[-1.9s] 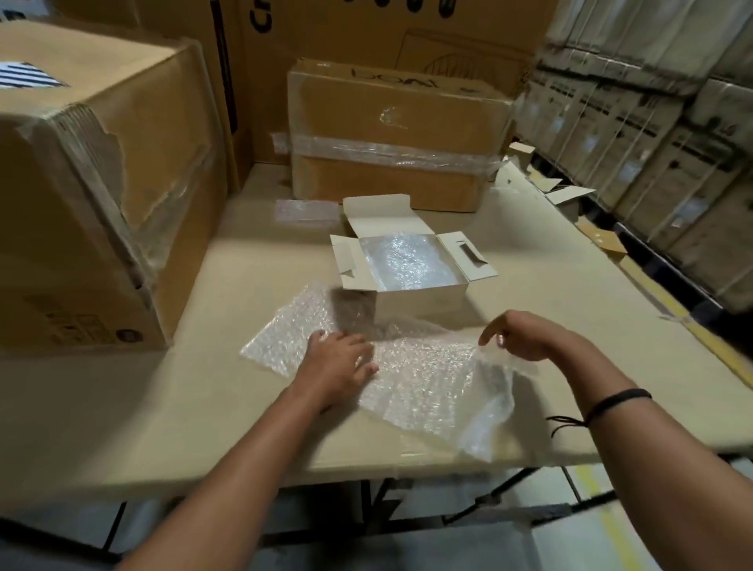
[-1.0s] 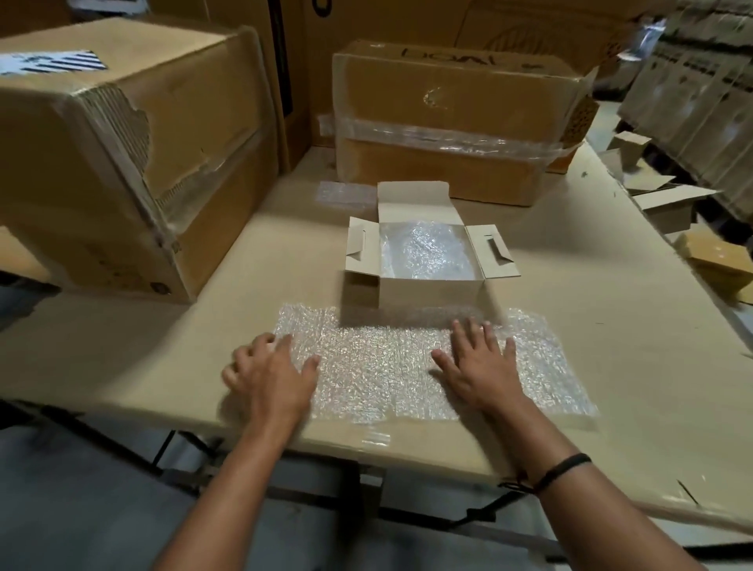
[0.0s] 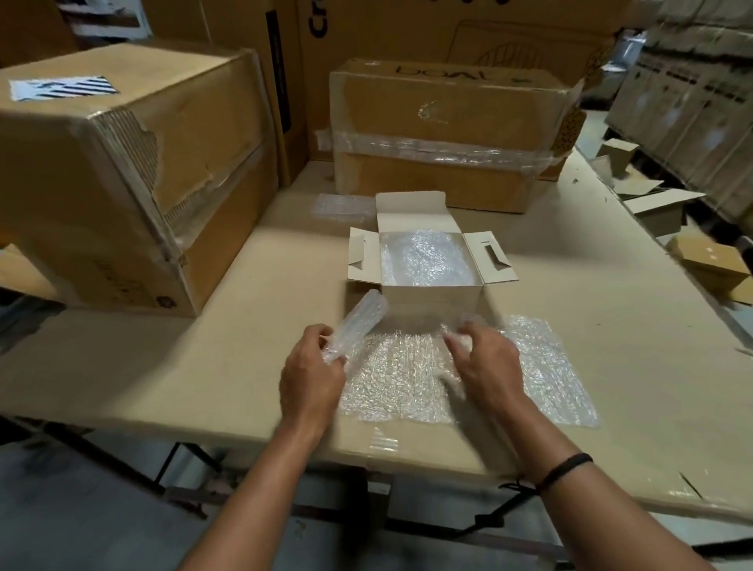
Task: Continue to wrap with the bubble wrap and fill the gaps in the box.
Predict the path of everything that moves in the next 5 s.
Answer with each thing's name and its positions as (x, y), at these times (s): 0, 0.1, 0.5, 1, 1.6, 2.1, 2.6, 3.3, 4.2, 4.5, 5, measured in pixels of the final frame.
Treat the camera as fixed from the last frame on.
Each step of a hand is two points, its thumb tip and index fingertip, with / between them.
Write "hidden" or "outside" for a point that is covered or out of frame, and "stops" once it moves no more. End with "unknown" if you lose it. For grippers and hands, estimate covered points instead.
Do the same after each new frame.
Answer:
large clear bubble wrap sheet: (438, 374) (448, 373) (470, 371) (512, 372) (504, 374) (480, 372) (443, 355) (425, 331) (446, 284) (442, 259) (425, 268)
left hand: (344, 356)/(332, 330) (376, 359)/(364, 327) (436, 366)/(426, 345) (471, 388)/(455, 356) (451, 355)/(441, 344) (423, 350)/(432, 327) (384, 312)/(395, 309) (376, 269)/(376, 285) (434, 222)/(433, 233) (407, 200)/(408, 212) (381, 225)/(373, 231)
right hand: (445, 332)/(456, 327) (437, 303)/(444, 314) (476, 331)/(479, 318) (563, 331)/(573, 324) (553, 356)/(566, 346) (510, 344)/(508, 294) (495, 320)/(496, 319) (494, 311)/(496, 307) (484, 277)/(476, 266) (502, 235)/(499, 239) (459, 229)/(465, 231)

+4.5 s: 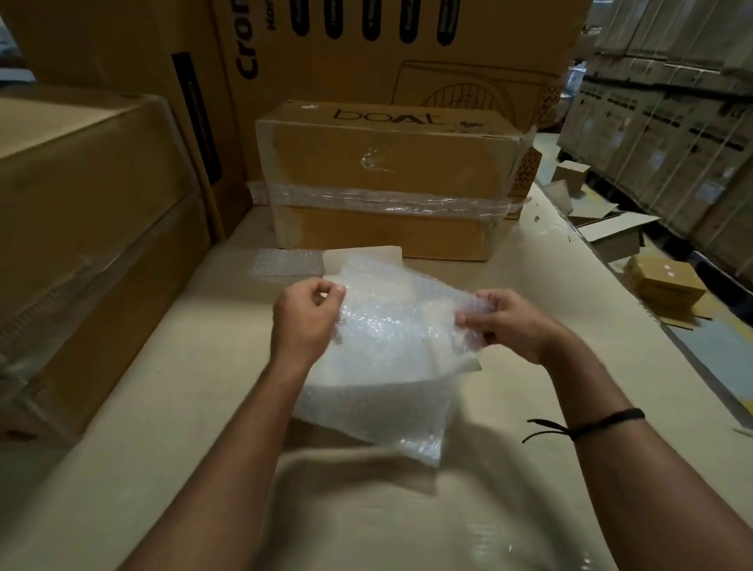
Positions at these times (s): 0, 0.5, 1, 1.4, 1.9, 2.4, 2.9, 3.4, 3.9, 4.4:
left hand: (339, 284)/(342, 299) (319, 301)/(311, 307) (341, 311)/(352, 294) (344, 318)/(352, 313) (334, 317)/(359, 293) (340, 325)/(369, 306) (345, 314)/(365, 296) (360, 315)/(373, 310) (346, 314)/(348, 319) (338, 314)/(349, 308)
right hand: (459, 321)/(456, 322) (412, 298)/(418, 302) (411, 297)/(405, 279) (405, 314)/(396, 302) (397, 314)/(392, 318) (404, 308)/(389, 310) (393, 312)/(386, 316) (418, 296)/(411, 304) (414, 310)/(410, 308) (397, 312)/(375, 316)

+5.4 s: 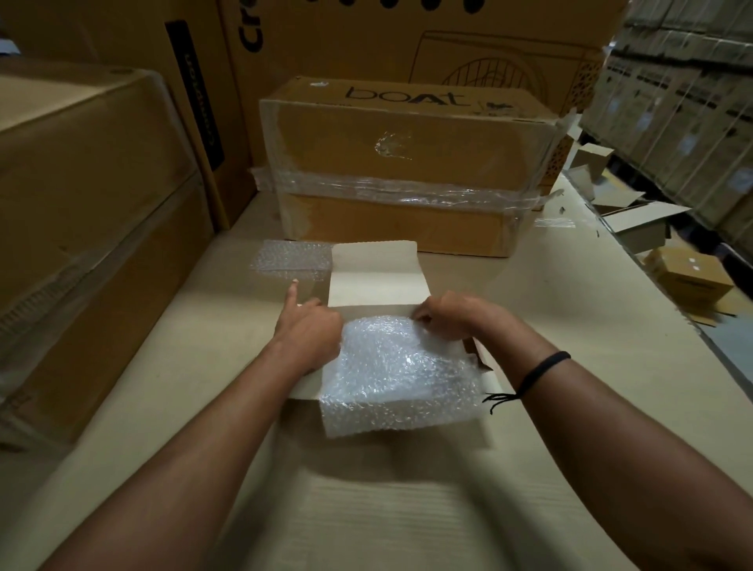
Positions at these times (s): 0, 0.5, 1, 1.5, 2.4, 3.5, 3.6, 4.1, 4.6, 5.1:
large clear bubble wrap sheet: (392, 371) (391, 369) (387, 366) (386, 362) (385, 356) stops
left hand: (337, 332)/(336, 338) (338, 347)/(332, 343) (340, 378)/(336, 359) (338, 391)/(335, 379) (364, 386)/(378, 387) (352, 386)/(348, 387) (353, 376)/(354, 387) (374, 370)/(357, 364) (362, 377)/(353, 382) (336, 377)/(342, 385)
right hand: (430, 320)/(417, 327) (434, 332)/(437, 341) (431, 362)/(434, 360) (431, 367)/(439, 370) (432, 380)/(419, 382) (422, 393)/(424, 325) (423, 395)/(423, 325) (450, 377)/(418, 399) (441, 382)/(395, 394) (464, 379)/(449, 407)

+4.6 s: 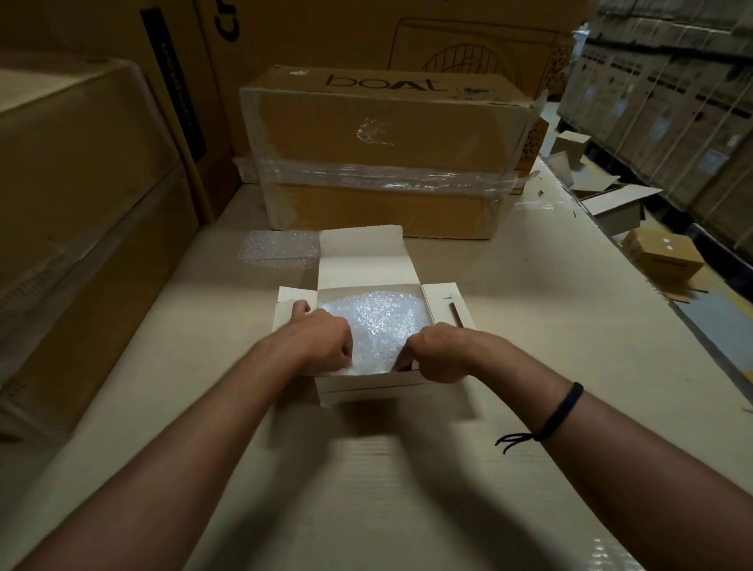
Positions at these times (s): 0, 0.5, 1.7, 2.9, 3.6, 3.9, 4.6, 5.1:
left hand: (353, 354)/(345, 359) (328, 355)/(334, 363) (337, 368)/(326, 338) (343, 364)/(329, 331) (351, 364)/(335, 306) (350, 364)/(334, 307) (339, 367)/(335, 341) (343, 365)/(336, 342)
right hand: (429, 353)/(386, 368) (450, 350)/(437, 377) (429, 364)/(419, 308) (417, 362)/(413, 299) (360, 347)/(359, 298) (359, 348)/(358, 299) (397, 367)/(403, 308) (392, 364)/(370, 337)

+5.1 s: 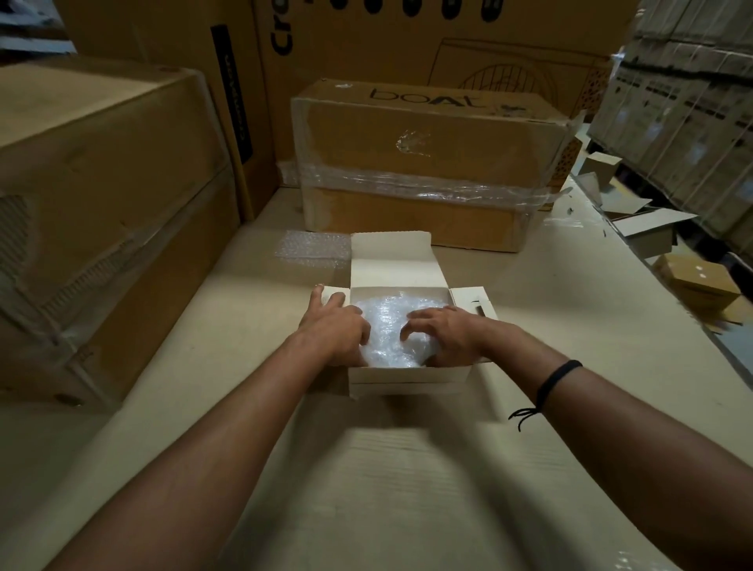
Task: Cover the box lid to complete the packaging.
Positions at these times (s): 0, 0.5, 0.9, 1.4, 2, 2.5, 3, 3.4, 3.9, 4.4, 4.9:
left hand: (373, 360)/(367, 338) (315, 318)/(319, 311) (391, 328)/(382, 299) (391, 327)/(383, 299) (389, 334)/(384, 304) (387, 327)/(383, 303) (355, 270)/(351, 249) (360, 360)/(359, 340) (357, 361)/(356, 342) (356, 363)/(355, 345) (358, 365)/(358, 339)
right hand: (420, 363)/(399, 335) (481, 327)/(486, 312) (474, 316)/(467, 292) (418, 324)/(420, 297) (452, 302)/(440, 282) (444, 182)/(446, 193) (454, 282)/(449, 262) (453, 361)/(440, 332) (451, 360)/(438, 333) (449, 365)/(436, 337) (446, 319)/(440, 295)

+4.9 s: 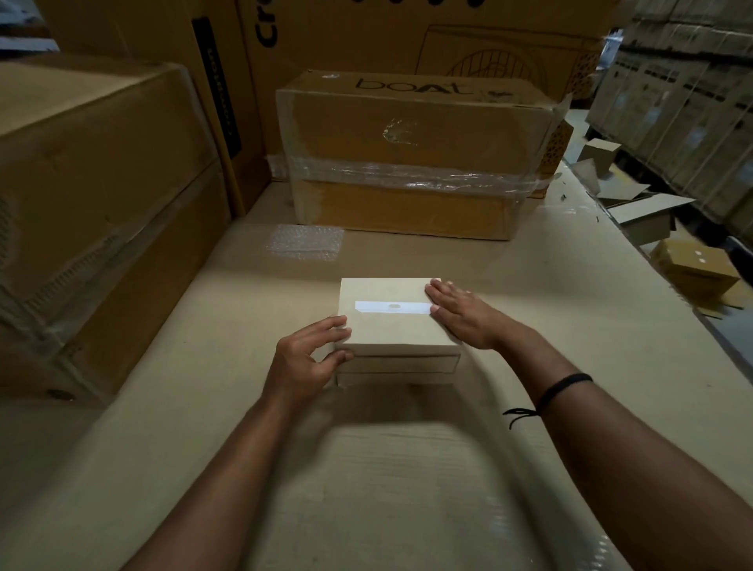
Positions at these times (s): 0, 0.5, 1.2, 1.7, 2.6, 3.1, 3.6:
small cream cardboard box with lid: (395, 330) (394, 331) (394, 333) (394, 333) (391, 330) (404, 294) (405, 276)
left hand: (345, 354)/(344, 328) (346, 356)/(345, 329) (331, 356)/(333, 335) (315, 355)/(327, 331) (363, 340)/(349, 301) (363, 328)/(366, 288) (372, 306)/(375, 268)
right hand: (433, 308)/(429, 284) (415, 360)/(419, 318) (376, 373)/(367, 326) (362, 374)/(348, 326) (404, 339)/(418, 301) (419, 334)/(424, 291) (417, 312)/(423, 273)

